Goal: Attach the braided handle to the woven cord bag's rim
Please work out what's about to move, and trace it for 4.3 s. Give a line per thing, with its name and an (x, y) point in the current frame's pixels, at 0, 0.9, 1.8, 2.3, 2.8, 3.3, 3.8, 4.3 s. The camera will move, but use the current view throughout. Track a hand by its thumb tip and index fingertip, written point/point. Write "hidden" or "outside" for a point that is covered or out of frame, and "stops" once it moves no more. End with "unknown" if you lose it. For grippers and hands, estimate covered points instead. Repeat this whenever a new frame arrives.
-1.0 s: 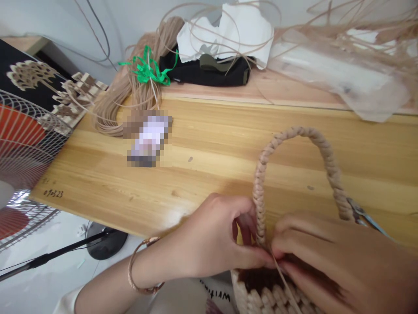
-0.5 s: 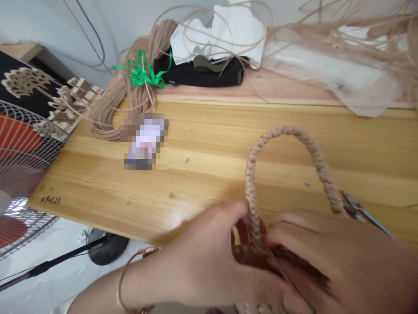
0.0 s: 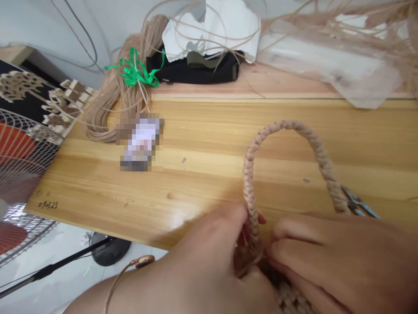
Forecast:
woven cord bag with braided handle: (287, 295) (288, 287) (291, 279) (290, 277) (290, 275) (290, 276) (292, 269) (279, 271)
left hand: (269, 277)/(280, 255) (257, 241)/(253, 238) (264, 231)/(269, 237) (264, 233)/(262, 225) (253, 231)/(257, 227) (252, 232)/(259, 231) (261, 226)/(264, 233) (259, 224)/(261, 226)
right hand: (275, 272)/(274, 283) (285, 237)/(278, 252) (280, 231)/(278, 240) (288, 231)/(274, 237) (287, 230)/(271, 237) (287, 231)/(271, 238) (277, 228)/(270, 235) (266, 224)/(271, 238)

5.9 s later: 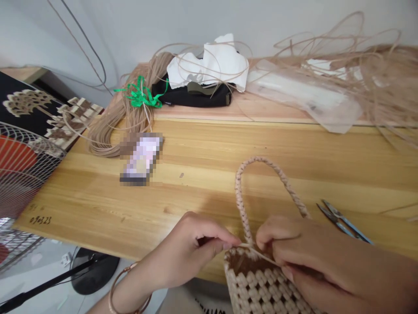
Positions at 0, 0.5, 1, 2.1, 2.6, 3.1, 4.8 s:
woven cord bag with braided handle: (268, 286) (268, 289) (272, 289) (268, 292) (273, 293) (294, 290) outside
left hand: (228, 243)/(241, 249) (225, 247)/(246, 255) (257, 250)/(253, 253) (266, 261)/(267, 265) (274, 276)/(281, 263) outside/(272, 250) (257, 308)/(286, 312)
right hand: (289, 263)/(286, 285) (287, 270)/(276, 287) (286, 270)/(273, 284) unknown

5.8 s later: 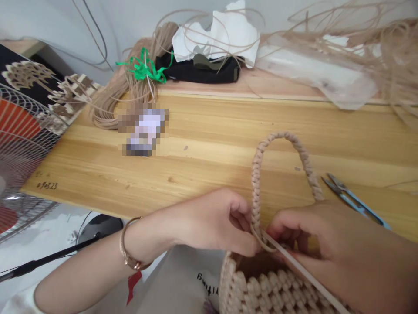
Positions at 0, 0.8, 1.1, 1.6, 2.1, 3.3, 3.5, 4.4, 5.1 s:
woven cord bag with braided handle: (278, 286) (278, 288) (278, 286) (276, 278) (295, 241) (309, 189) (307, 187) stops
left hand: (254, 250)/(253, 253) (264, 250)/(263, 256) (266, 250)/(264, 256) (265, 238)/(284, 253) (276, 197)/(284, 202) (259, 199)/(253, 193) (263, 200)/(255, 192) (261, 197)/(248, 170) (262, 200)/(261, 178)
right hand: (267, 244)/(289, 271) (275, 247)/(280, 271) (275, 246)/(281, 270) (287, 253)/(286, 260) unknown

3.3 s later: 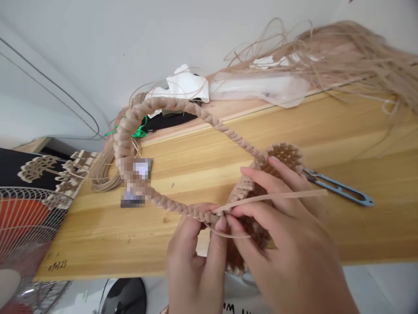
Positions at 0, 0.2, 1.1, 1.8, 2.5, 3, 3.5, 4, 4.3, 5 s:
woven cord bag with braided handle: (258, 196) (256, 195) (254, 193) (251, 194) (253, 195) (257, 199) (264, 200) (268, 202) (272, 204) (276, 203)
left hand: (223, 219)/(222, 214) (225, 219)/(223, 212) (224, 217)/(209, 196) (226, 218)/(218, 200) (224, 218)/(221, 205) (224, 223)/(225, 207) (227, 226)/(230, 204) (234, 231)/(236, 206) (233, 229)/(235, 202) (231, 228)/(238, 206)
right hand: (242, 212)/(234, 221) (240, 211)/(233, 222) (243, 213)/(233, 224) (242, 214)/(232, 217) (240, 214)/(236, 216) (246, 217)/(238, 219) (251, 220)/(244, 222) (256, 228)/(246, 222) (262, 230)/(251, 220) (255, 215)/(255, 232)

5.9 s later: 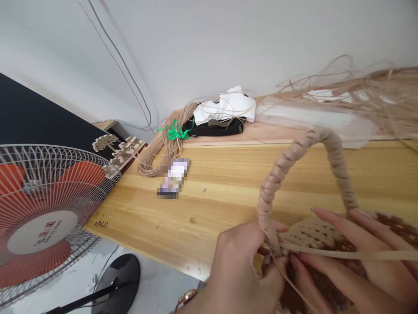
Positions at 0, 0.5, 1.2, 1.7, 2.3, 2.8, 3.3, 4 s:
woven cord bag with braided handle: (320, 242) (321, 240) (320, 237) (298, 240) (305, 243) (293, 303) outside (285, 311)
left hand: (276, 255)/(291, 235) (278, 261)/(288, 255) (279, 251)/(280, 228) (267, 224)/(260, 204) (271, 219)/(258, 204) (275, 261)/(276, 219) (274, 280)/(288, 260) (254, 278)/(268, 234)
right hand: (296, 259)/(298, 252) (298, 250)/(304, 256) (300, 251)/(299, 251) (315, 249)/(297, 235) (320, 254)/(294, 239) unknown

